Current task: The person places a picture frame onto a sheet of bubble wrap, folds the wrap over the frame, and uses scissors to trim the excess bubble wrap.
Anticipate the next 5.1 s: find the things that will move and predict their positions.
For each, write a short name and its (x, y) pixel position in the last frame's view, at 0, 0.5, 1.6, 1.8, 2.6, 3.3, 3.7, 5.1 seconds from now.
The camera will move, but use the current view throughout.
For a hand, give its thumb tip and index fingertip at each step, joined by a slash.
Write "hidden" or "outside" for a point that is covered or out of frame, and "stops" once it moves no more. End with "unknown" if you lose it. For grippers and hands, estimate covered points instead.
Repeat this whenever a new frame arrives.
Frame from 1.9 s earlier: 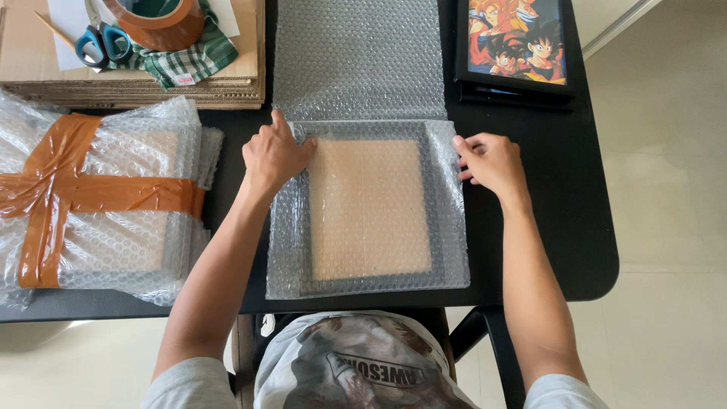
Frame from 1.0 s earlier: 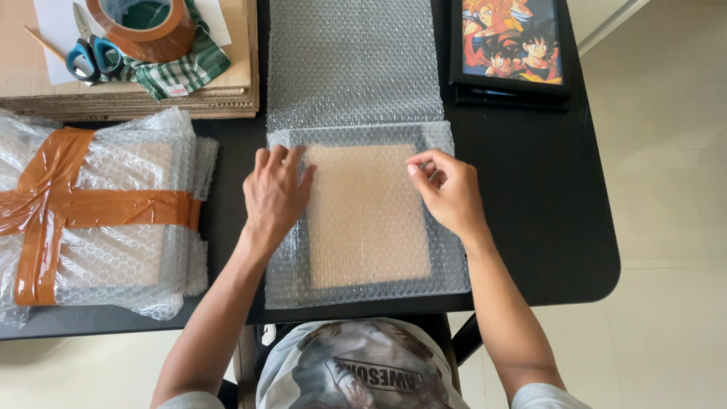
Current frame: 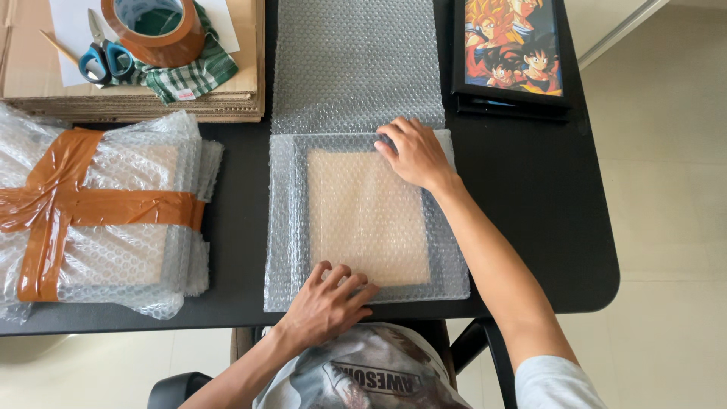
black picture frame with tan backing: (367, 218) (371, 216) (391, 118) (376, 111) (372, 126) (368, 189) stops
long bubble wrap sheet: (363, 157) (364, 160) (383, 86) (373, 80) (367, 95) (366, 137) (368, 144) (366, 162)
left hand: (370, 309)/(374, 285) (374, 292)/(365, 289) (397, 67)/(384, 41) (380, 85)/(375, 21) (292, 131)/(283, 143) (295, 191)/(282, 198) (298, 195)/(282, 177) (261, 272)/(286, 236)
right hand: (378, 144)/(381, 131) (381, 146)/(382, 147) (435, 159)/(461, 105) (430, 147)/(453, 102) (423, 139)/(434, 123) (417, 193)/(441, 206) (439, 192)/(457, 210) (486, 240)/(450, 216)

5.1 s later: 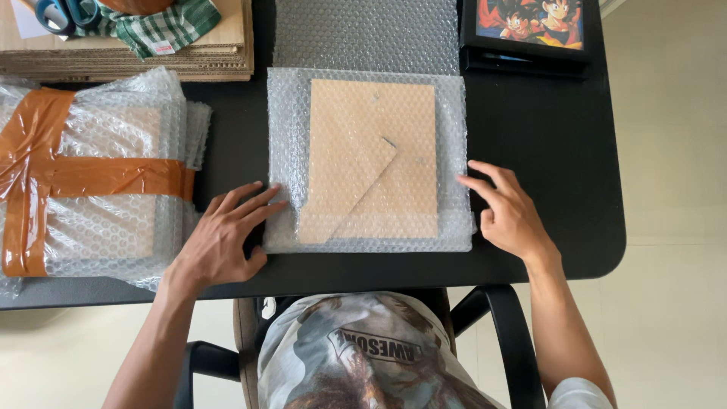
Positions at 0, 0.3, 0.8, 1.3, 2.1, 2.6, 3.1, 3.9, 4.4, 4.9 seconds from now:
black picture frame with tan backing: (373, 159) (373, 159) (373, 161) (381, 173) (388, 182) (392, 77) (374, 142) (370, 164) (360, 149) (360, 149)
long bubble wrap sheet: (368, 123) (368, 123) (368, 128) (371, 134) (375, 142) (388, 57) (372, 100) (368, 113) (358, 80) (358, 80)
left hand: (259, 244)/(283, 206) (286, 251)/(289, 208) (289, 244)/(286, 216) (279, 261)/(273, 224) (288, 195)/(288, 165) (291, 82)/(272, 95) (302, 104)/(277, 127) (291, 127)/(268, 127) (272, 135)/(262, 119) (357, 183)/(350, 143)
right hand: (493, 209)/(456, 183) (436, 265)/(431, 206) (415, 254)/(425, 199) (481, 247)/(458, 202) (494, 246)/(484, 176) (482, 101)/(492, 75) (447, 121)/(450, 122) (440, 145)/(460, 150) (463, 148)/(465, 137) (384, 172)/(392, 134)

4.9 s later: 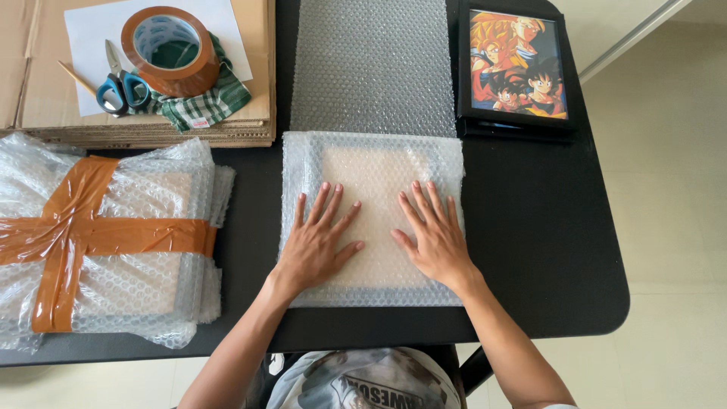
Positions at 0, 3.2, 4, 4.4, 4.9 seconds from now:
right hand: (393, 230)/(399, 196) (456, 231)/(431, 195) (417, 223)/(429, 194) (402, 209)/(416, 177) (389, 217)/(393, 187)

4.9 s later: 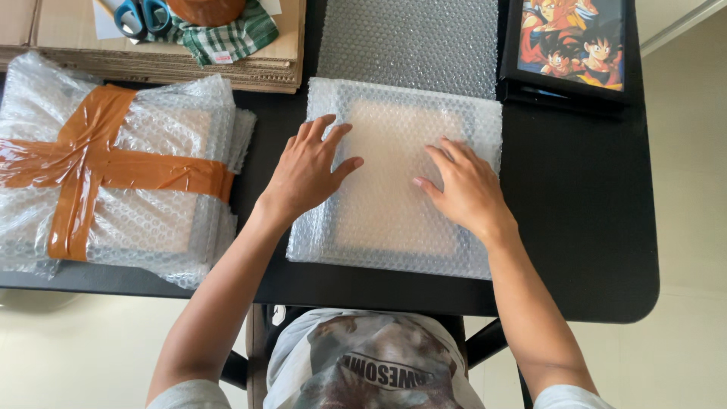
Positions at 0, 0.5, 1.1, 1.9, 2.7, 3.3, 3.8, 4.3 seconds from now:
left hand: (357, 163)/(348, 130) (340, 194)/(335, 167) (346, 181)/(334, 169) (350, 200)/(336, 171) (299, 151)/(296, 127) (188, 59)/(186, 52) (167, 49)/(156, 19) (151, 35)/(153, 24)
right hand: (420, 182)/(427, 151) (397, 216)/(398, 183) (395, 215)/(401, 181) (397, 216)/(401, 182) (394, 208)/(398, 178) (384, 173)/(393, 142) (385, 180)/(394, 148) (382, 159)/(394, 131)

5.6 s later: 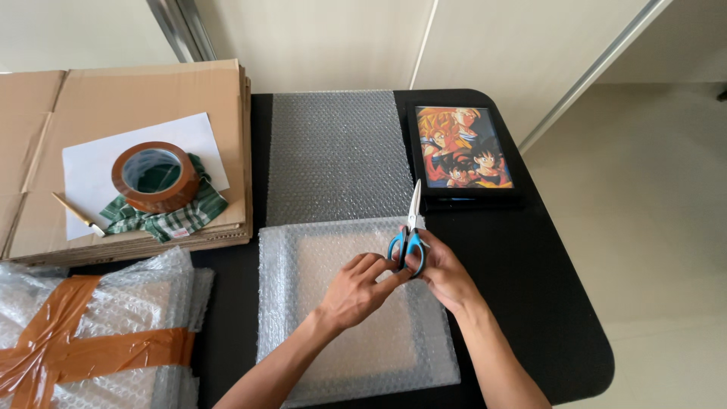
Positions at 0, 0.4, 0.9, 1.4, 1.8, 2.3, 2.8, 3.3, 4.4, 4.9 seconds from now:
long bubble wrap sheet: (344, 244) (344, 244) (344, 244) (353, 233) (354, 234) (358, 237) (359, 238) (353, 241) (353, 245) (355, 251)
blue-handled scissors: (410, 233) (432, 228) (454, 231) (451, 231) (461, 216) (451, 200) (447, 194) (445, 193) (444, 193) (422, 191)
left hand: (391, 275)/(409, 271) (360, 230)/(361, 225) (375, 189)/(372, 173) (375, 187)/(368, 178) (384, 187)/(379, 174) (391, 178)/(389, 171) (392, 176)/(389, 171) (389, 176)/(388, 171) (384, 173)/(382, 169) (384, 174)/(382, 171)
right hand: (404, 254)/(400, 232) (426, 251)/(430, 219) (457, 247)/(452, 227) (453, 250)/(452, 227) (463, 242)/(462, 213) (457, 228)/(450, 195) (449, 219)/(445, 186) (451, 211)/(447, 187) (449, 219)/(450, 186) (426, 216)/(428, 186)

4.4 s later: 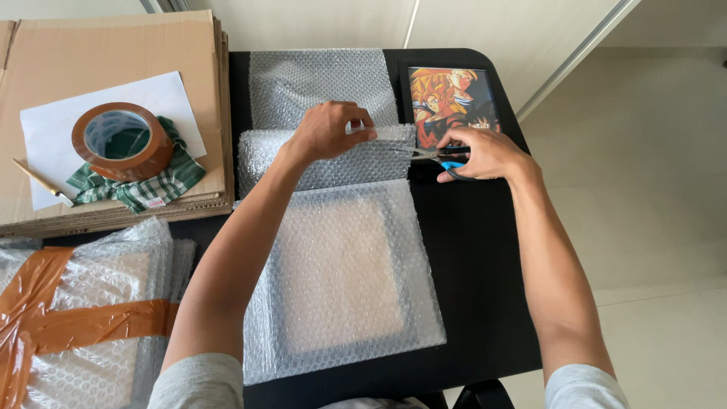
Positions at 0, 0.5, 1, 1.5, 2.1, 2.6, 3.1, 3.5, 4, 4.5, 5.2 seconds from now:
long bubble wrap sheet: (333, 207) (334, 208) (332, 208) (329, 209) (327, 208) (324, 209) (321, 212) stops
blue-handled scissors: (434, 156) (411, 155) (412, 154) (391, 156) (368, 164) (365, 161) (373, 160) (344, 159) (349, 161) (323, 166) (324, 164)
left hand: (371, 135)/(369, 130) (371, 135)/(368, 131) (370, 134)/(368, 130) (370, 133)/(368, 129) (370, 138)/(370, 131) (318, 159)/(310, 139) (320, 131)/(318, 130) (323, 136)/(320, 133) (325, 136)/(323, 132) (321, 139)/(322, 127) (284, 144)/(285, 133)
right hand: (438, 183)/(441, 149) (415, 180)/(418, 149) (413, 185)/(417, 147) (401, 170)/(408, 151) (359, 183)/(388, 159) (368, 185)/(373, 158) (370, 189)/(376, 154) (342, 187)/(350, 151) (345, 188)/(352, 154) (317, 191)/(326, 158) (320, 197)/(328, 160)

